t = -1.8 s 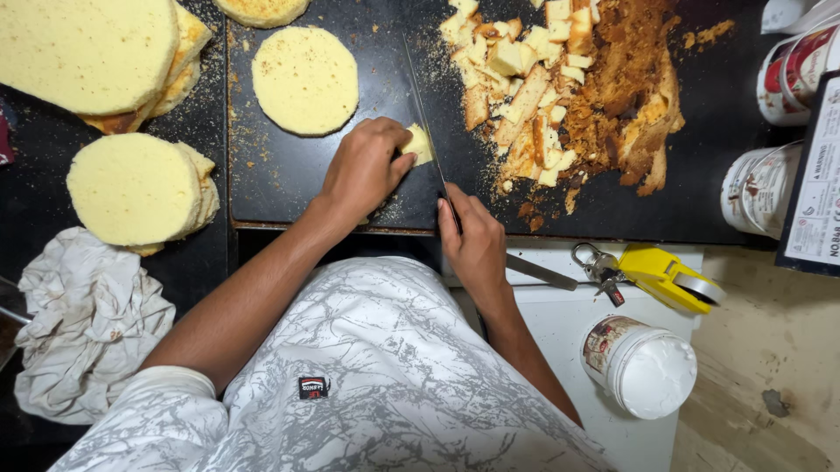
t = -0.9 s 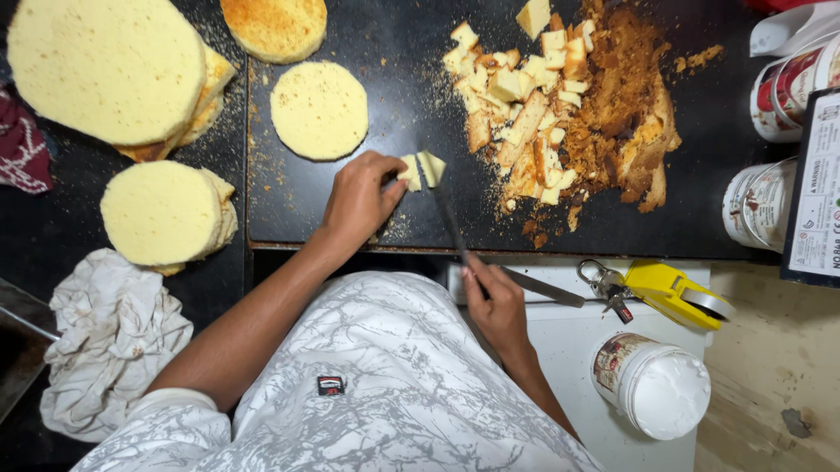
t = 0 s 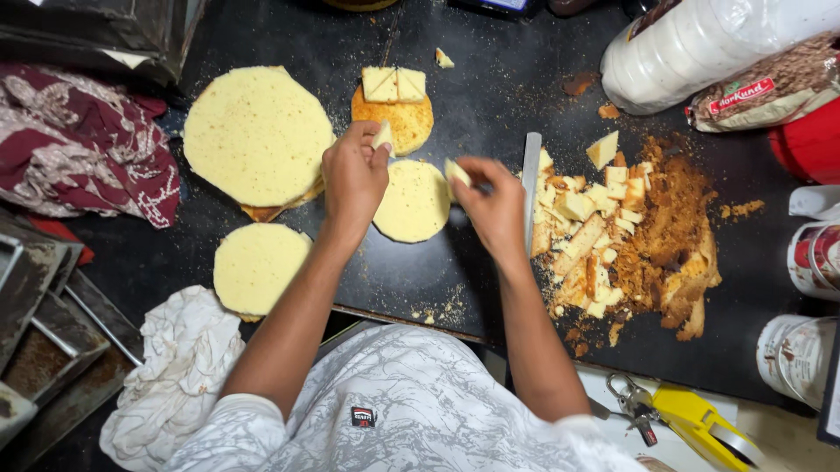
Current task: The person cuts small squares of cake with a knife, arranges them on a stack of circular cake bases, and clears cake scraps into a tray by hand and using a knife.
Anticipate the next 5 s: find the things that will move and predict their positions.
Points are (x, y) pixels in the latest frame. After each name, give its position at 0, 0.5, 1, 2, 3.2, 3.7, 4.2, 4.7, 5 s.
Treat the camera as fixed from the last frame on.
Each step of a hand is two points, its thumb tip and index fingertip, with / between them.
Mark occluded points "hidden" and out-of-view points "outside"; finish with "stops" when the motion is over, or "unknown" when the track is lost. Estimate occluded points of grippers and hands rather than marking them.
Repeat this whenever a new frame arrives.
long serrated knife with blue handle: (529, 216) (529, 216) (529, 216) (529, 216) (517, 278) (500, 307) (510, 345) (498, 324) (500, 363)
small pale cake piece: (382, 136) (391, 135) (372, 162) stops
small pale cake piece: (602, 149) (602, 149) (602, 149) (573, 190) (498, 295) stops
left hand: (386, 147)/(377, 127) (373, 128)/(374, 106) (370, 130)/(374, 97) (480, 272)/(474, 247) (488, 303)/(488, 290) (487, 300)/(483, 297) (498, 305)/(493, 298) (487, 306)/(490, 290) (485, 304)/(486, 290)
right hand: (454, 182)/(460, 162) (409, 150)/(419, 120) (407, 154)/(422, 131) (552, 197)/(580, 154) (515, 336)/(528, 328) (506, 357)/(513, 337) (520, 406)/(526, 382) (504, 371)/(509, 349) (511, 417)/(516, 395)

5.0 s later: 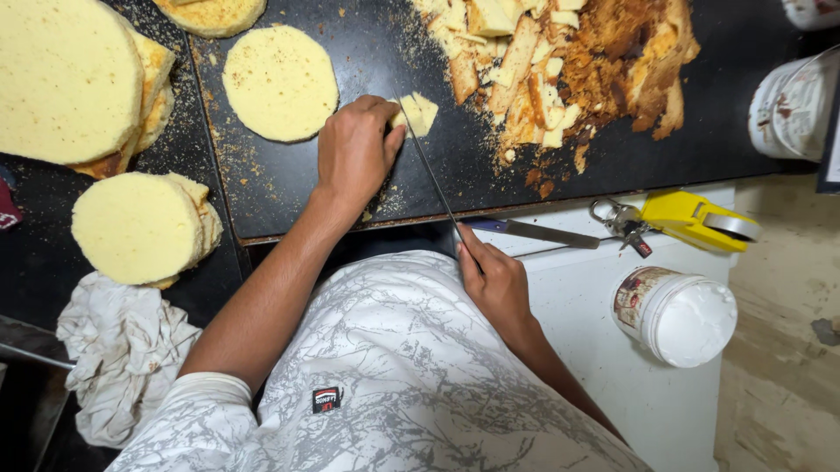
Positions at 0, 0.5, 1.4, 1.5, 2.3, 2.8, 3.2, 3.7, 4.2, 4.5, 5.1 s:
long serrated knife with blue handle: (440, 194) (461, 56) (476, 38) (476, 38) (476, 38) (477, 73) (467, 103) (499, 123) (415, 108) (414, 108) (440, 155)
small pale cake piece: (412, 114) (391, 113) outside outside outside stops
thick pale cake chunk: (493, 16) (493, 16) (493, 16) (493, 16) (493, 16) (493, 16) outside (416, 109) (406, 105) (404, 104) (411, 101)
left hand: (399, 127)/(396, 109) (393, 129)/(379, 112) outside outside outside (471, 24)/outside outside (416, 98)/(409, 70) (399, 113)/(394, 107) (396, 113)/(394, 110) (408, 124)/(394, 108)
right hand: (459, 247)/(462, 223) (450, 122)/(467, 95) outside outside (383, 16)/outside (478, 139)/(500, 100) (482, 155)/(487, 137) (504, 161)/(514, 128) (434, 173)/(441, 150) (436, 167)/(439, 135) (462, 216)/(464, 183)

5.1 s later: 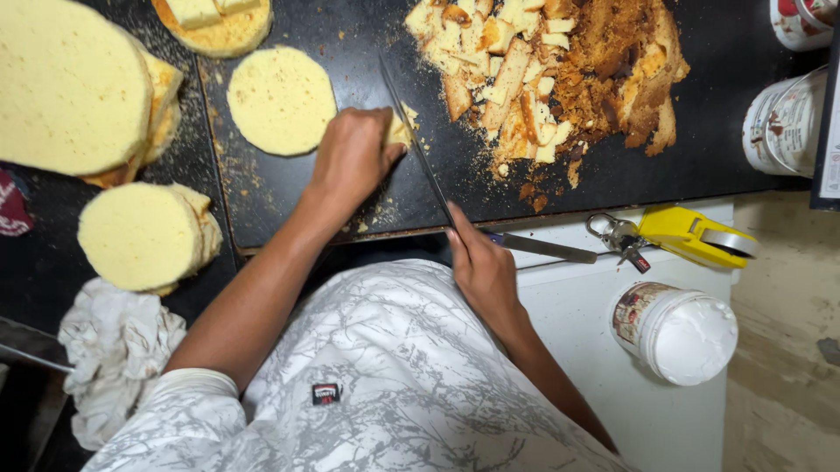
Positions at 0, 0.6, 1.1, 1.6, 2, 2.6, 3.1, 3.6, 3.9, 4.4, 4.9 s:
long serrated knife with blue handle: (430, 177) (413, 163) (470, 138) (463, 66) stops
thick pale cake chunk: (402, 126) (398, 125) (393, 119) (394, 120) (224, 10) outside outside stops
triangular pale cake piece: hidden hidden (410, 114) (405, 111) (368, 50) outside outside outside outside outside outside
left hand: (398, 148)/(385, 133) (390, 145)/(383, 123) (397, 144)/(372, 121) (387, 142)/(368, 110) (224, 18)/outside outside (218, 10)/outside (234, 17)/outside (234, 14)/outside (234, 17)/outside (234, 16)/outside
right hand: (450, 237)/(453, 205) (437, 227)/(438, 197) (472, 182)/(480, 154) (409, 120)/(414, 99) (379, 55)/(386, 35) outside outside outside outside outside outside

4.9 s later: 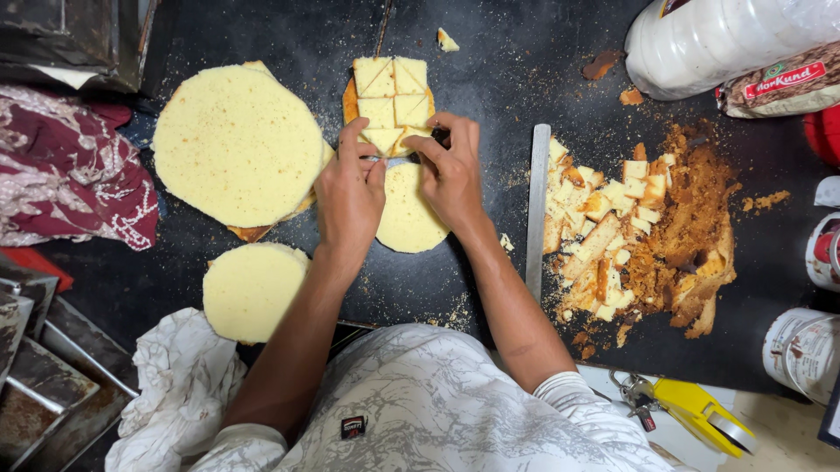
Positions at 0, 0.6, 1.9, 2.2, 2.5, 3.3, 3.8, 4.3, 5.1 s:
long serrated knife with blue handle: (535, 229) (535, 229) (535, 229) (535, 229) (535, 229) (535, 249) (522, 261) (488, 260) (497, 260)
thick pale cake chunk: (382, 139) (396, 118) stops
triangular pale cake piece: (413, 138) (427, 120) stops
brown crusted cake scrap: hidden hidden (638, 187) (529, 202) stops
small cake piece with brown crust: hidden hidden (812, 153) (744, 118) (753, 134) (482, 264) (489, 257) (489, 252) (504, 261)
left hand: (385, 164)/(362, 119) (406, 170)/(381, 122) (556, 218)/(551, 180) (528, 204)/(527, 174) (520, 215)/(516, 187) (484, 260)/(484, 223) (479, 264)/(476, 258) (467, 259)/(473, 257) (482, 272)/(484, 251)
right hand: (423, 156)/(409, 141) (468, 187)/(496, 150) (678, 187)/(682, 172) (728, 123)/(749, 111) (767, 143)/(781, 123) (538, 268)/(565, 248) (520, 313)/(534, 288) (500, 317)/(506, 292) (510, 325)/(517, 300)

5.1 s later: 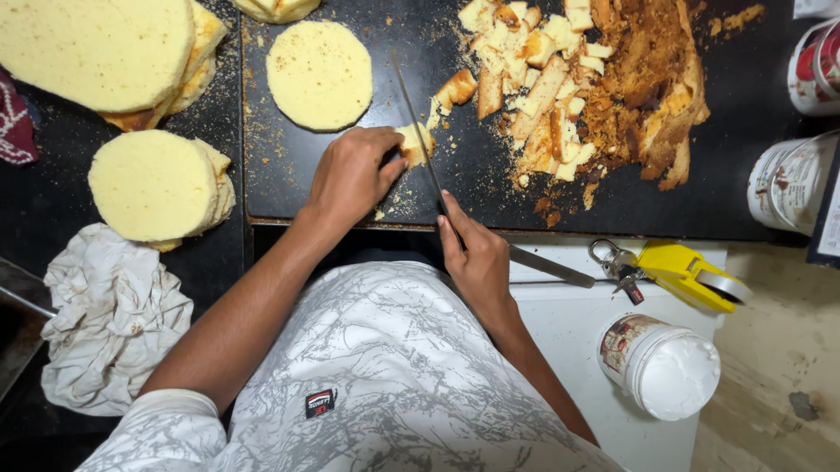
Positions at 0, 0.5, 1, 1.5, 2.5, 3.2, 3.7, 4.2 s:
long serrated knife with blue handle: (427, 157) (446, 169) (416, 155) (417, 174) (416, 155) (418, 164) (485, 144) (495, 99)
small cake piece with brown crust: (416, 143) (389, 144) (404, 152) (405, 154) (400, 145) (399, 145) (401, 148) outside
left hand: (403, 166)/(400, 140) (402, 169)/(382, 127) (392, 160)/(394, 150) (396, 158)/(392, 152) (396, 159)/(392, 140) (396, 161)/(390, 137) (406, 160)/(388, 139) (237, 7)/outside
right hand: (443, 222)/(447, 193) (446, 223)/(455, 195) (433, 223)/(437, 196) (434, 237)/(437, 208) (423, 223)/(426, 196) (423, 230)/(426, 202) (464, 183)/(476, 160) (425, 150)/(428, 124)

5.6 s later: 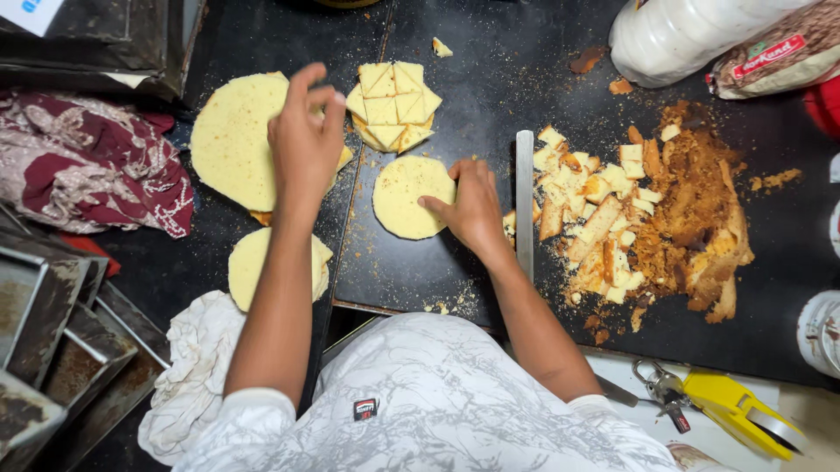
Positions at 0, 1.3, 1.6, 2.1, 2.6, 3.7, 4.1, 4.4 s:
long serrated knife with blue handle: (525, 229) (525, 229) (525, 229) (525, 229) (513, 257) (589, 292) (829, 328) outside
small round pale cake layer: (415, 197) (409, 82) (425, 70) (436, 60) (422, 62) stops
round golden-brown cake base: (394, 114) (408, 102) (423, 89) stops
left hand: (337, 101)/(319, 73) (399, 35)/(346, 17) (420, 29)/(366, 20) (465, 17)/outside (367, 62)/(344, 33) (460, 298)/(449, 266) (523, 250)/(509, 223) (594, 198)/(579, 172)
right hand: (427, 201)/(455, 175) (412, 147)/(464, 67) (430, 119)/(485, 42) (444, 115)/(509, 29) (489, 238)/(521, 203) (599, 333)/(602, 305) (815, 344)/(834, 330) (751, 282)/(757, 272)

